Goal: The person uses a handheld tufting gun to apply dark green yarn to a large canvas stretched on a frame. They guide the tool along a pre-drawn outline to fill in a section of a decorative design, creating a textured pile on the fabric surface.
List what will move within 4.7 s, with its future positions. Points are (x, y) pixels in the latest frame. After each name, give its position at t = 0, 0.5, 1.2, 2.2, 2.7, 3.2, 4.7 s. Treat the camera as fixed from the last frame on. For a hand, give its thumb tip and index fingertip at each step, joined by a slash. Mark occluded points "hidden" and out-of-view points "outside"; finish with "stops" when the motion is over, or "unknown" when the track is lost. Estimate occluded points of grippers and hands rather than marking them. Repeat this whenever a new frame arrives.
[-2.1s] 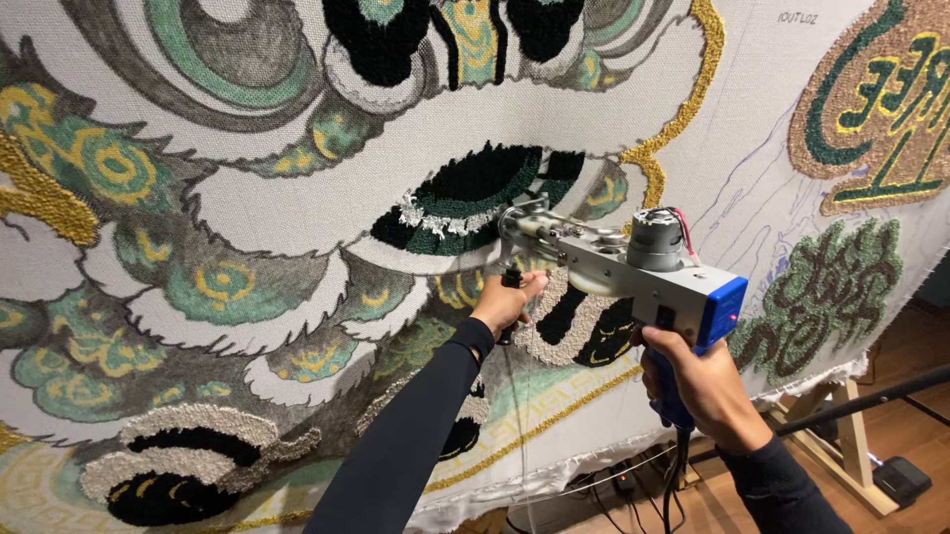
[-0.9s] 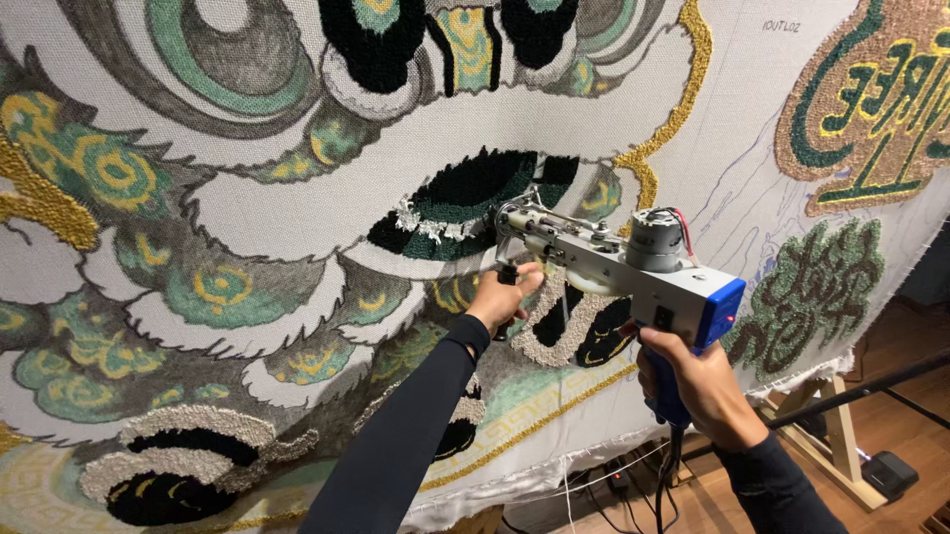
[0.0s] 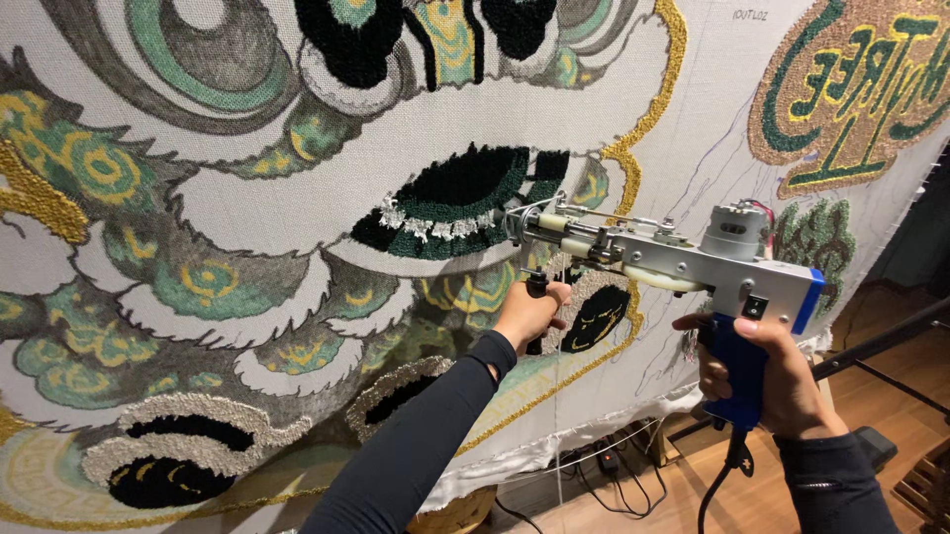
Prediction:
silver and blue tufting gun: (695, 270) (666, 261) (619, 252) (626, 256) (670, 257) (700, 263) (610, 254)
left hand: (565, 288)/(569, 295) (559, 281)/(555, 286) (529, 262)/(526, 262) (527, 253)/(528, 247) (555, 266)/(558, 262) (578, 279)/(572, 281) (526, 258)/(526, 257)
right hand: (740, 322)/(677, 325) (708, 311)/(656, 320) (628, 298)/(626, 310) (632, 305)/(633, 322) (708, 303)/(658, 313) (750, 311)/(683, 315) (622, 302)/(622, 318)

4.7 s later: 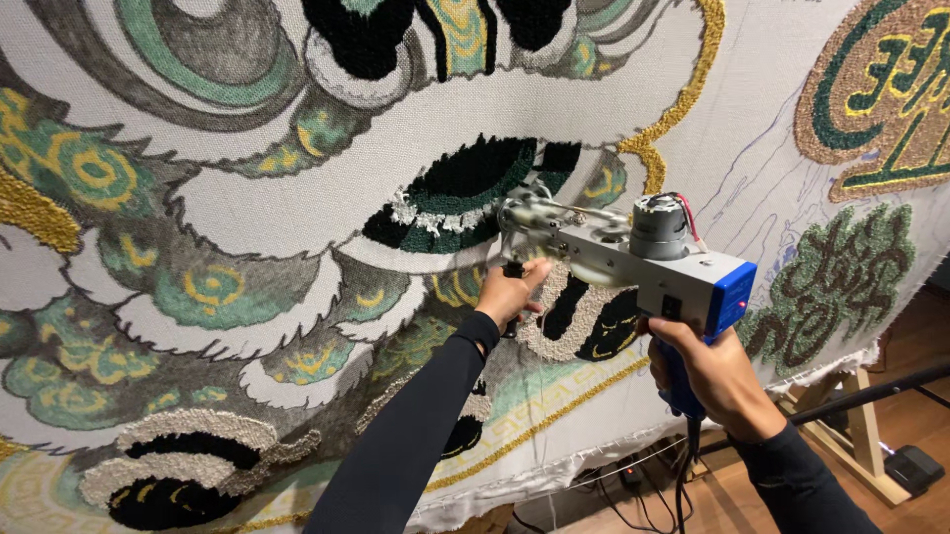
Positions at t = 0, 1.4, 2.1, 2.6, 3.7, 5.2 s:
silver and blue tufting gun: (641, 267) (681, 260) (756, 270) (725, 277) (637, 273) (674, 260)
left hand: (548, 268)/(547, 266) (570, 267)/(563, 261) (606, 292)/(602, 302) (599, 303)/(592, 301) (548, 267)/(547, 262) (571, 267)/(563, 259)
right hand: (657, 322)/(655, 338) (712, 310)/(705, 343) (818, 335)/(732, 335) (781, 334)/(707, 338) (655, 334)/(661, 338) (703, 319)/(676, 325)

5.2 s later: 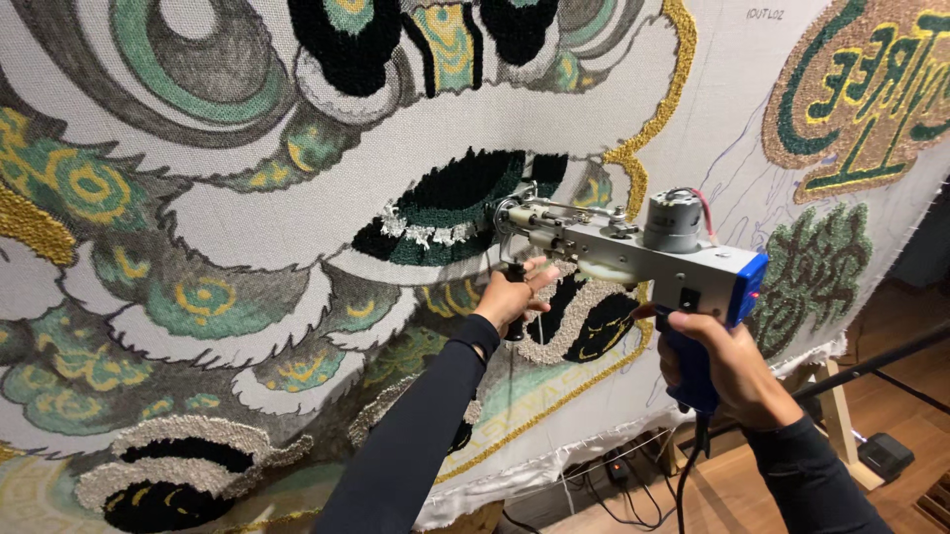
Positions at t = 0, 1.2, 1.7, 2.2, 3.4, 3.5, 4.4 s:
silver and blue tufting gun: (650, 261) (684, 275) (645, 267) (614, 261) (659, 262) (675, 262) (700, 280)
left hand: (553, 271)/(546, 263) (574, 296)/(566, 290) (552, 279)/(545, 275) (533, 269)/(529, 264) (554, 266)/(553, 265) (558, 270)/(561, 274) (576, 291)/(571, 299)
right hand: (678, 316)/(654, 323) (729, 327)/(675, 342) (675, 323)/(666, 324) (636, 312)/(641, 314) (689, 313)/(676, 321) (718, 312)/(674, 317) (754, 333)/(689, 335)

